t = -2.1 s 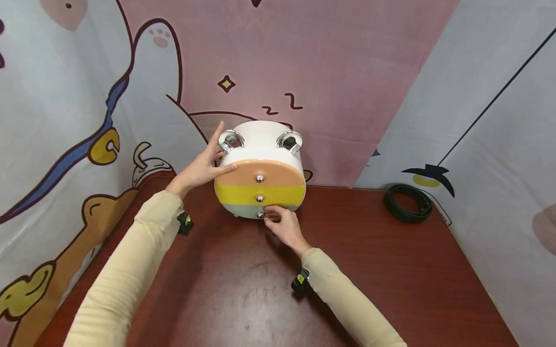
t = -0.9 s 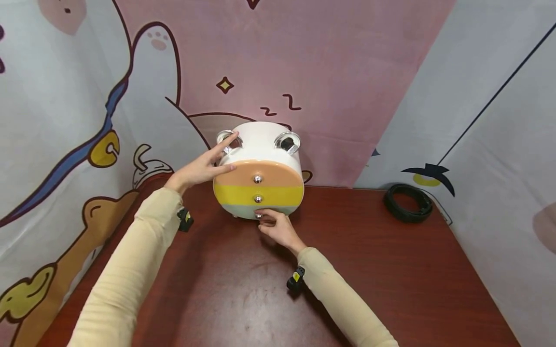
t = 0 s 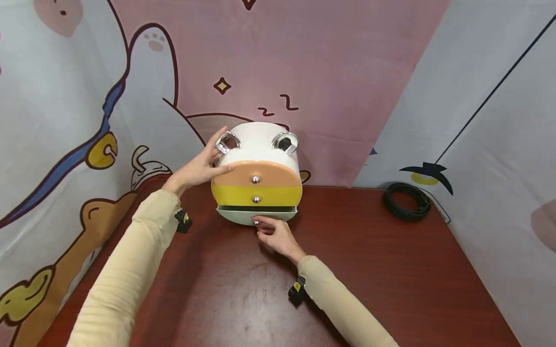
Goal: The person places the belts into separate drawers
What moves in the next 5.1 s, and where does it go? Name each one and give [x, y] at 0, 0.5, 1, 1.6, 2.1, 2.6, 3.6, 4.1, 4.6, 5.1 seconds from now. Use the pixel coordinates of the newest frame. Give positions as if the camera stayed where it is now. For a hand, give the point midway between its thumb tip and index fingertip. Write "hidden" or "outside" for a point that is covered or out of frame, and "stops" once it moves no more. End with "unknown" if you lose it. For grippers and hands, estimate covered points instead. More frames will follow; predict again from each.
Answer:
pale green drawer: [256, 215] [256, 217] [257, 216] [256, 216] [255, 218] [255, 222] [255, 228] stops
right hand: [261, 227] [261, 230] [262, 228] [258, 226] [258, 231] [257, 239] [257, 252] [258, 257] [257, 259] [261, 264]

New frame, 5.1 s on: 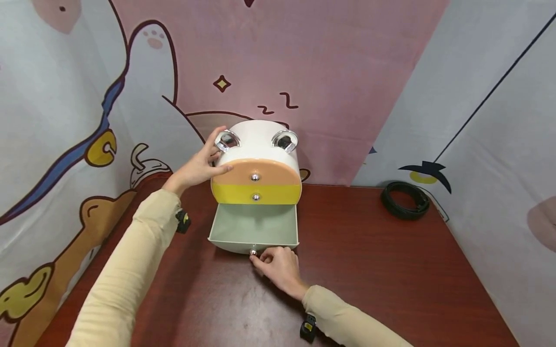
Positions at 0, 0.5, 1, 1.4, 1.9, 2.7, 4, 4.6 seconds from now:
right hand: [260, 262] [281, 267] [303, 265] [318, 247] [329, 231] [364, 209] [428, 203] [428, 208]

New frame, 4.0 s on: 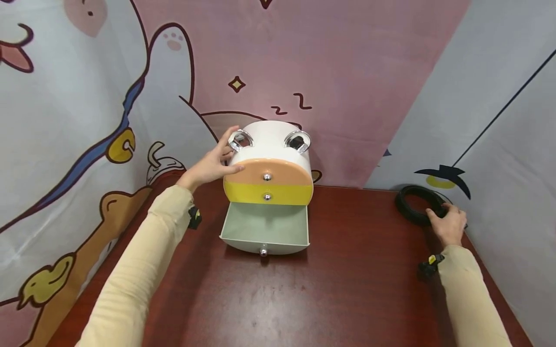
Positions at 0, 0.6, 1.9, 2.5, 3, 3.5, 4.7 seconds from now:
coiled black belt: [422, 204] [418, 207] [389, 210] [379, 207] [367, 206] [359, 209] [336, 216]
right hand: [445, 208] [445, 213] [418, 211] [407, 207] [395, 205] [387, 206] [365, 211]

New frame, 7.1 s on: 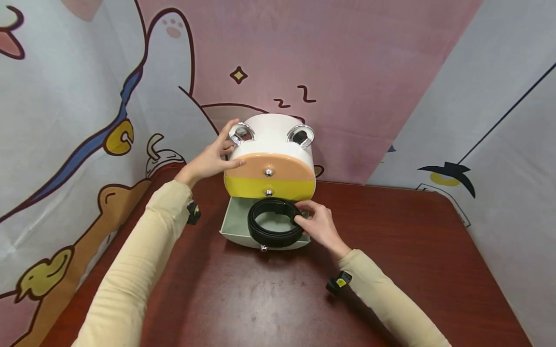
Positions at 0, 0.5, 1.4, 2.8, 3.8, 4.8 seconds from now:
right hand: [302, 212] [296, 211] [294, 208] [281, 227] [272, 240] [274, 254]

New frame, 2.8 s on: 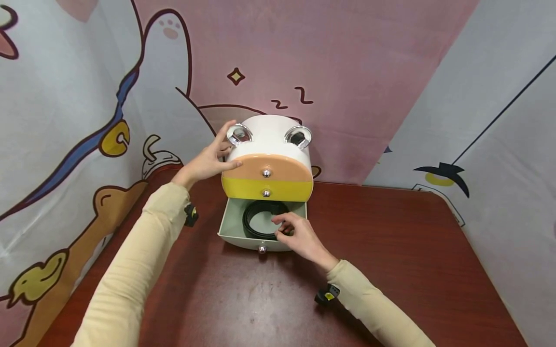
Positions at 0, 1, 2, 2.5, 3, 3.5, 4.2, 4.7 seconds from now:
pale green drawer: [261, 241] [261, 241] [261, 241] [261, 241] [262, 240] [264, 233] [265, 228] [265, 221]
right hand: [280, 228] [270, 241] [273, 255] [269, 256] [266, 256] [267, 248] [267, 240] [268, 232]

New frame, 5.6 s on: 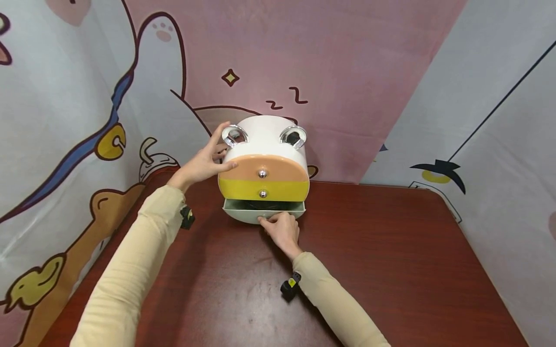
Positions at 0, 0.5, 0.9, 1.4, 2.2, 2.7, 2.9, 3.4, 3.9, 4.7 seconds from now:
right hand: [267, 224] [267, 219] [267, 217] [267, 214] [268, 213] [268, 214] [268, 213] [268, 213] [270, 213] [291, 212]

